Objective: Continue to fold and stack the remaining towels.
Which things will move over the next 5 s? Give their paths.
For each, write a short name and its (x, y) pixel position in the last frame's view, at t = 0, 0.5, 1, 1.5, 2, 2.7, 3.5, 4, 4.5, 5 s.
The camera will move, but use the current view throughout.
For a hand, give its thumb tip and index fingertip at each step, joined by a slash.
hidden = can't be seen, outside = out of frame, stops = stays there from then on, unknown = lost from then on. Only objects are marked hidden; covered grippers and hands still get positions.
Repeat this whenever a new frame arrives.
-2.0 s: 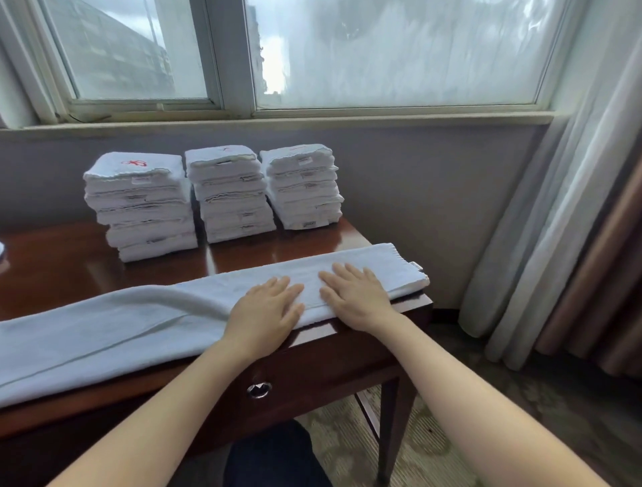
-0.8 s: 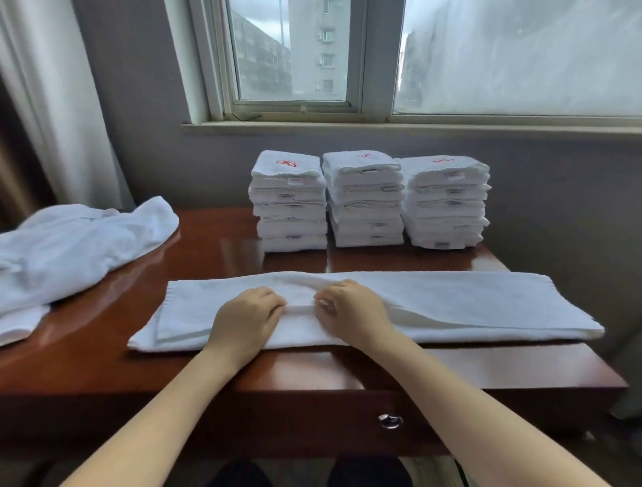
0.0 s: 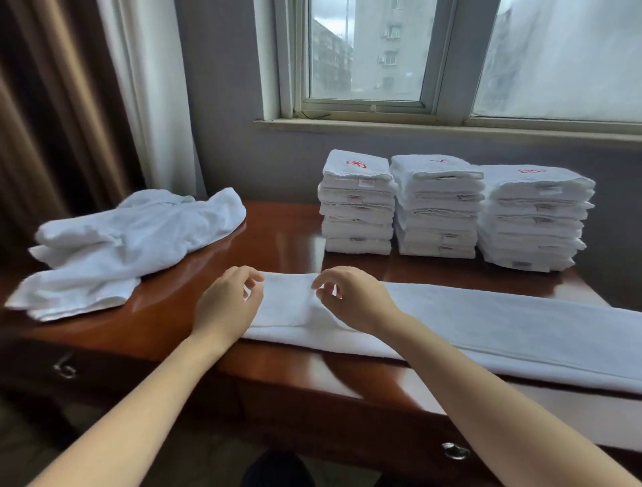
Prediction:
white towel with red flower logo: (451, 329) (414, 319) (414, 319) (393, 317) (362, 315) (419, 312) (483, 326) (462, 322) stops
left hand: (257, 284)/(261, 281) (245, 283)/(235, 264) (246, 265)/(249, 243) (261, 284)/(256, 265) (207, 287)/(169, 288) (303, 233)/(288, 204) (376, 294)/(367, 261) (365, 284)/(367, 264) (339, 278)/(338, 262) (286, 280)/(290, 263)
right hand: (320, 289)/(313, 290) (289, 306)/(282, 305) (314, 283)/(298, 272) (284, 288)/(285, 273) (252, 287)/(257, 277) (319, 215)/(290, 231) (420, 285)/(430, 246) (385, 287)/(382, 262) (367, 295)/(379, 274) (313, 294)/(331, 265)

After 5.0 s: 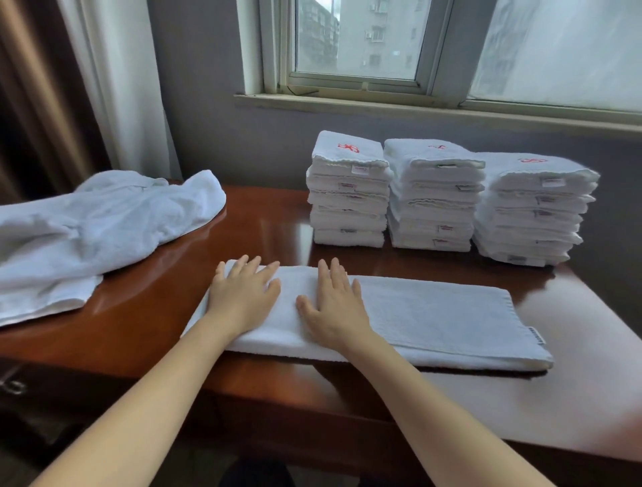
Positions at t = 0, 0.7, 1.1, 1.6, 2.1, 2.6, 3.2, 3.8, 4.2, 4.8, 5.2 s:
white towel with red flower logo: (386, 315) (386, 315) (390, 322) (394, 327) (296, 319) (283, 314) (286, 311) (293, 297) (314, 310) (366, 333) (374, 337)
left hand: (272, 277)/(276, 257) (444, 315)/(435, 284) (469, 338)/(438, 286) (470, 214)/(482, 232) (261, 207)/(294, 240) (218, 258)/(228, 270) (274, 281)/(268, 257) (259, 278)/(252, 259) (286, 288)/(254, 278) (322, 349)/(319, 314) (323, 362)/(327, 302)
right hand: (302, 294)/(322, 260) (473, 298)/(478, 282) (486, 303)/(507, 303) (445, 231)/(456, 196) (261, 236)/(274, 200) (252, 250)/(253, 229) (295, 290)/(300, 265) (300, 304)/(287, 288) (341, 309)/(322, 290) (419, 314)/(407, 281) (421, 328)/(412, 292)

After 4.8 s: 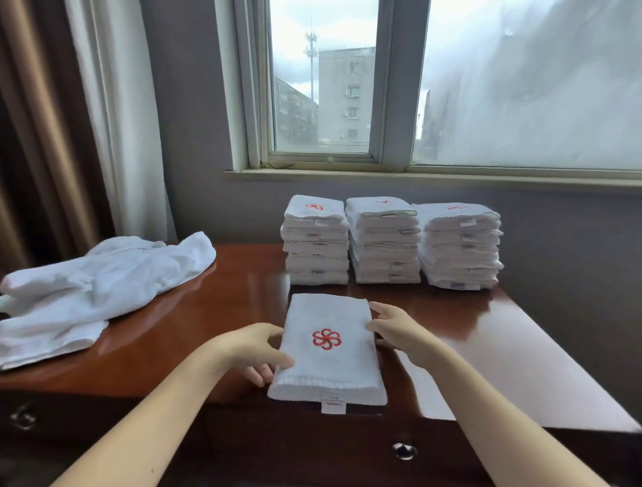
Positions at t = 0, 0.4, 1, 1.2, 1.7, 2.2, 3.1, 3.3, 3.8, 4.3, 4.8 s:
white towel with red flower logo: (327, 346) (333, 347) (334, 355) (336, 355) (321, 262) (316, 171) (318, 201) stops
white towel with red flower logo: (110, 283) (110, 283) (110, 283) (110, 283) (110, 283) (110, 283) (110, 283) (110, 283) (110, 283) (110, 283) (129, 285)
left hand: (291, 362)/(291, 337) (291, 369)/(296, 326) (293, 370)/(301, 322) (294, 367)/(306, 323) (276, 279)/(289, 235) (283, 170)/(290, 146) (291, 198)/(294, 191) (300, 199)/(295, 191) (196, 268)/(193, 250) outside (118, 290)/(115, 285)
right hand: (371, 329)/(362, 306) (370, 338)/(365, 313) (375, 368)/(365, 324) (378, 375)/(366, 321) (367, 288)/(358, 232) (348, 179)/(345, 147) (344, 203)/(340, 206) (331, 193)/(327, 192) (227, 239)/(212, 228) (144, 287)/(128, 266) (142, 283)/(110, 265)

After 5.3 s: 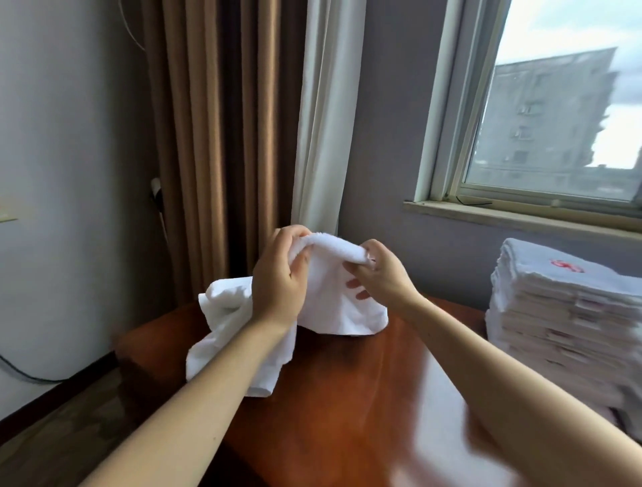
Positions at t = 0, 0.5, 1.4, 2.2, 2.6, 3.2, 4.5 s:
white towel with red flower logo: (323, 286) (449, 290) (527, 469) (493, 456) (519, 481) outside outside
left hand: (308, 244)/(308, 236) (429, 164)/(421, 155) (500, 388)/(510, 359) outside outside outside outside
right hand: (346, 261)/(357, 261) (529, 192)/(569, 190) (594, 422)/(565, 401) outside outside outside outside

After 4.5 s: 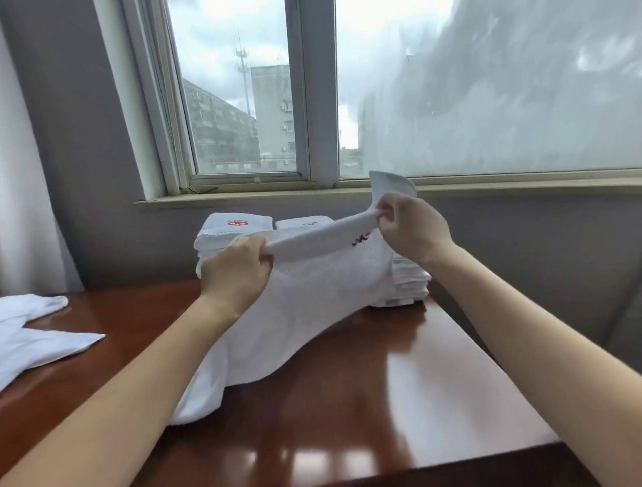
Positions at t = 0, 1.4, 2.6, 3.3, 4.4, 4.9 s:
white towel with red flower logo: (296, 291) (291, 371) (274, 371) (240, 357) (224, 375) (261, 384)
left hand: (266, 250)/(260, 255) (361, 363)/(366, 345) (121, 440)/(117, 452) (115, 284)/(90, 279) (74, 227)/(74, 210) (130, 357)/(122, 322)
right hand: (386, 211)/(377, 210) (402, 347)/(399, 331) (168, 392)/(171, 391) (164, 262)/(172, 264) (175, 252)/(202, 256) (188, 339)/(183, 321)

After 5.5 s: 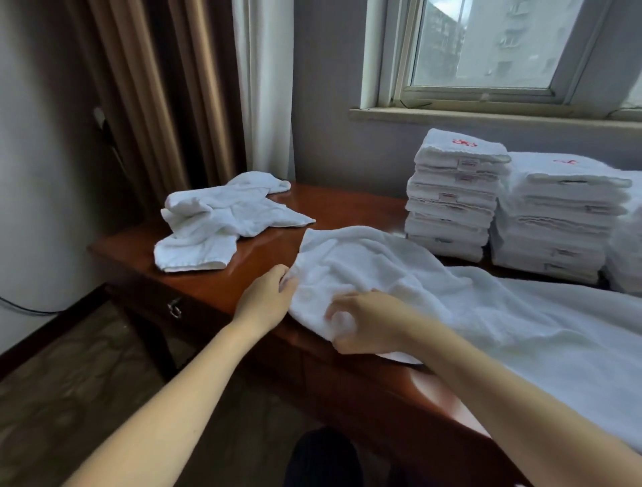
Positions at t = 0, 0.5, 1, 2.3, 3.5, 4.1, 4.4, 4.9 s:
white towel with red flower logo: (471, 316) (446, 307) (450, 304) (462, 325) (454, 342) (488, 360) (489, 332) (488, 313)
left hand: (293, 275)/(287, 289) (237, 235)/(244, 234) (278, 266)/(265, 254) (364, 300)/(381, 301) (561, 311)/(558, 291) (541, 323)/(530, 307) (545, 275)/(557, 249) (554, 346)/(526, 343)
right hand: (337, 341)/(324, 315) (341, 249)/(335, 245) (336, 280)/(330, 270) (544, 358)/(532, 367) outside outside outside (629, 373)/(608, 348)

